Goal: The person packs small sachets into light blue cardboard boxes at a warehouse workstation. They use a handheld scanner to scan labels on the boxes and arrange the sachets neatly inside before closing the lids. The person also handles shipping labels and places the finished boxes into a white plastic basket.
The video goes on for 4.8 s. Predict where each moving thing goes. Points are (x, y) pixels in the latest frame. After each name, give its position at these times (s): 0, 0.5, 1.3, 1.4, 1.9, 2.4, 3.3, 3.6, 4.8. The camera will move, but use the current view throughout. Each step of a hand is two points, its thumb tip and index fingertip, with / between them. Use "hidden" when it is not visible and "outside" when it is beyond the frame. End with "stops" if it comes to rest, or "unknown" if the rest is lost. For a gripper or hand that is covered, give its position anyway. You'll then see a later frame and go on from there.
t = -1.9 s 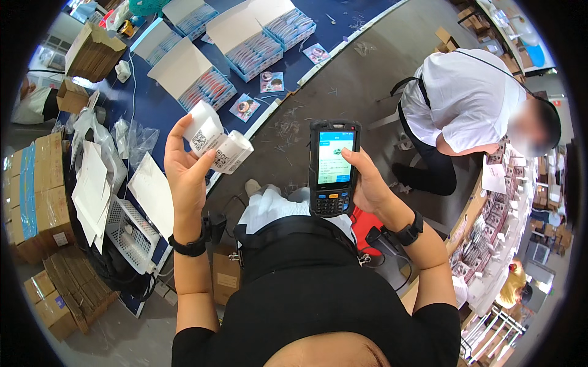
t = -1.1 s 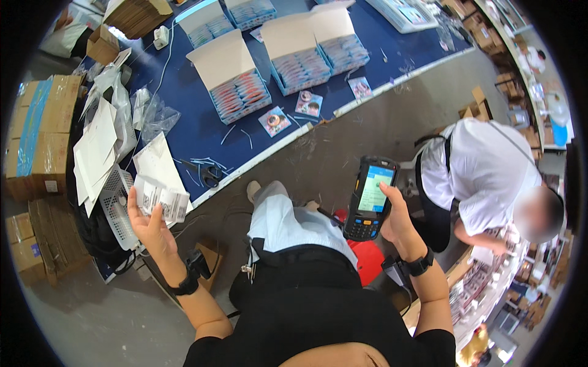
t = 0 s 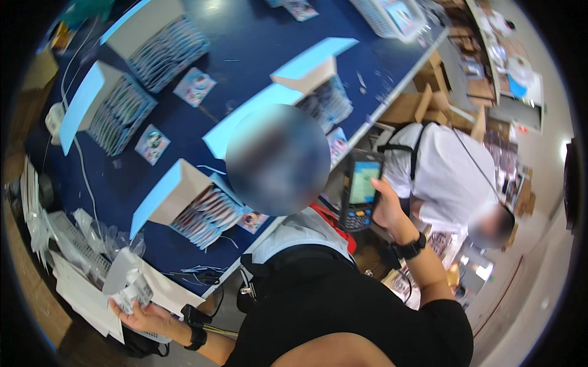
black handheld scanner: (361, 191) (384, 236) (377, 294) (369, 297) hidden hidden hidden hidden hidden
curled strip of white labels: (129, 286) (154, 316) (284, 287) (285, 293) (285, 322) (251, 316) (190, 291) (180, 266) (97, 210)
white QR code sticker: hidden hidden hidden hidden hidden (259, 339) (213, 309) (199, 300) (66, 76)
left hand: (134, 301)/(110, 297) (173, 336)/(147, 347) (305, 312)/(294, 311) (305, 315)/(296, 314) (309, 336)/(296, 342) (271, 338)/(257, 337) (215, 314)/(199, 308) (199, 302)/(187, 293) (103, 203)/(97, 189)
right hand: (373, 179)/(356, 172) (409, 220)/(383, 214) (371, 295)/(374, 294) (362, 296)/(362, 298) (415, 235)/(412, 232) (402, 242)/(404, 239) (224, 304)/(211, 299) (208, 297)/(202, 294) (73, 76)/(71, 64)

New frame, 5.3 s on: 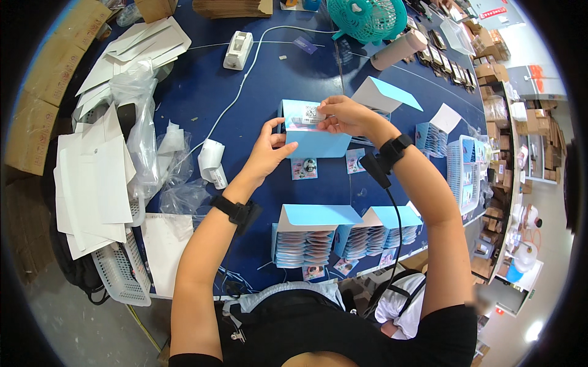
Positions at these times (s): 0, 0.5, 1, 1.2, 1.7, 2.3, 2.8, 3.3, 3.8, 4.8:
light blue cardboard box of sachets: (312, 130) (316, 134) (318, 120) (318, 119) (315, 118) (299, 118) stops
small blue printed sachet: (304, 168) (304, 168) (304, 168) (304, 168) (297, 178) (283, 159) (277, 166) (271, 165) (281, 166) (276, 184)
left hand: (295, 143)/(284, 122) (298, 146)/(302, 135) (284, 115)/(290, 95) (281, 117)/(286, 95) (282, 131)/(290, 106) (261, 141)/(268, 136) (259, 146)/(294, 161) (253, 147)/(292, 158) (259, 166)/(295, 158) (256, 190)/(291, 178)
right hand: (316, 107)/(317, 111) (311, 114)/(325, 107) (361, 152)/(363, 156) (328, 179)/(311, 151) (308, 172)/(299, 163) (294, 172)/(286, 154) (294, 168)/(294, 158) (284, 149)/(283, 148) (293, 174)/(281, 162) (300, 174)/(302, 169)

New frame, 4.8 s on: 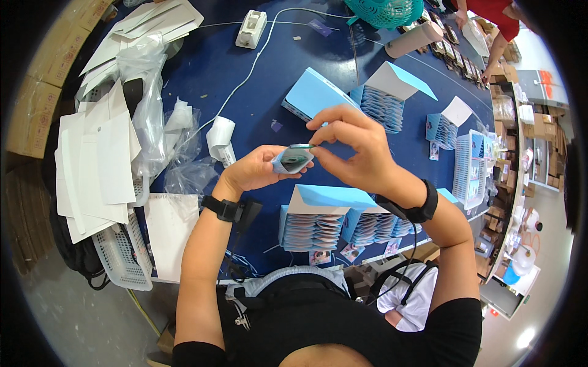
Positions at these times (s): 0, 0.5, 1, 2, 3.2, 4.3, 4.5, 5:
light blue cardboard box of sachets: (318, 98) (318, 98) (324, 101) (323, 95) (332, 93) outside outside outside
small blue printed sachet: (293, 161) (303, 149) (301, 130) (299, 99) hidden hidden hidden outside
left hand: (271, 167)/(305, 157) (281, 130)/(307, 132) (294, 126)/(300, 104) (286, 123)/(302, 96) (287, 120)/(291, 99) (218, 366)/(181, 267) (208, 355)/(167, 293) (187, 350)/(155, 305)
right hand: (318, 152)/(321, 146) (320, 157)/(323, 147) (333, 138)/(333, 134) (318, 122)/(314, 116) (360, 95)/(363, 91) (291, 262)/(287, 255) (235, 318)/(238, 299) (219, 362)/(212, 365)

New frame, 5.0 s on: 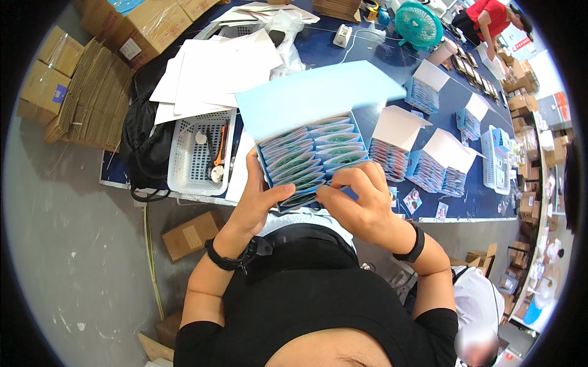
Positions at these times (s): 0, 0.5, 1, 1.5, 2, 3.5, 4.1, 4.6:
light blue cardboard box of sachets: (311, 147) (308, 136) (313, 145) (306, 146) (316, 151) (333, 154) stops
small blue printed sachet: (308, 196) (347, 202) (341, 181) (338, 192) hidden hidden hidden hidden
left hand: (294, 183)/(269, 142) (282, 173)/(266, 125) (283, 179)/(266, 122) (265, 184)/(254, 130) (260, 198)/(259, 157) (278, 196)/(276, 152) (281, 195)/(279, 152) (282, 195)/(276, 144)
right hand: (330, 200)/(326, 192) (382, 189)/(387, 192) (373, 181)/(371, 174) (368, 201)/(372, 184) (358, 210)/(368, 186) (349, 203)/(355, 179) (348, 202)/(355, 170) (343, 202)/(347, 166)

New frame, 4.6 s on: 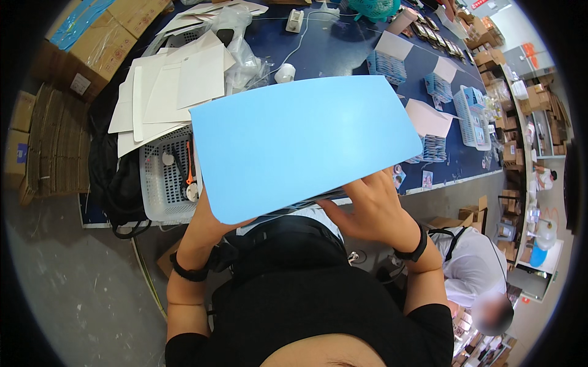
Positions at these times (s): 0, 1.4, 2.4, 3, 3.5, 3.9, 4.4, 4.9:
light blue cardboard box of sachets: (303, 154) (302, 150) (314, 154) (318, 160) (312, 149) (310, 148) (305, 142) (304, 141)
left hand: (261, 212)/(243, 155) (238, 185)/(244, 151) (247, 189)/(231, 139) (241, 166)/(239, 134) (239, 159)/(239, 133) (239, 162)/(238, 133) (249, 171)/(240, 137) (250, 171)/(239, 135)
right hand: (327, 203)/(324, 168) (307, 218)/(302, 214) (297, 213)/(285, 203) (308, 211)/(296, 200) (304, 206)/(291, 192) (300, 211)/(287, 184) (294, 213)/(279, 172) (292, 208)/(277, 172)

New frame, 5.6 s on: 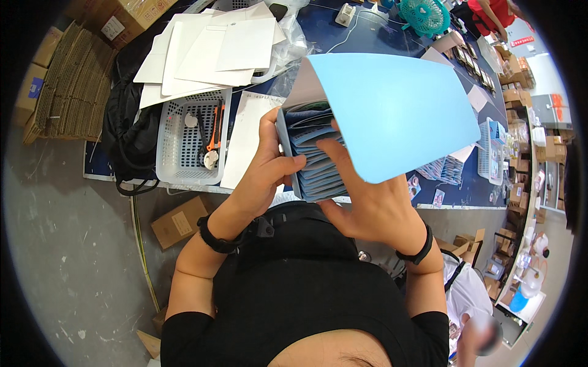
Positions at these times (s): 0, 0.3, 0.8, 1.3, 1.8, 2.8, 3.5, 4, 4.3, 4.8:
white QR code sticker: hidden hidden hidden hidden hidden (336, 135) (350, 116) (339, 130) (329, 113) (389, 167)
light blue cardboard box of sachets: (363, 133) (360, 137) (345, 130) (357, 149) (342, 146) (337, 162) (345, 150) (337, 147) (331, 123) (394, 173)
left hand: (300, 155)/(286, 109) (294, 145)/(284, 108) (292, 131)/(285, 103) (263, 147)/(274, 125) (272, 144)/(281, 117) (273, 136)/(286, 116) (297, 127)/(300, 107) (286, 124)/(293, 104) (268, 113)/(283, 95) (367, 165)/(353, 123)
right hand: (337, 196)/(326, 147) (348, 198)/(353, 163) (372, 181)/(377, 173) (438, 150)/(444, 137) (427, 151)/(430, 142) (410, 220)/(390, 150) (372, 176)/(390, 129) (369, 186)/(374, 148) (353, 194)/(360, 152) (421, 210)/(421, 162)

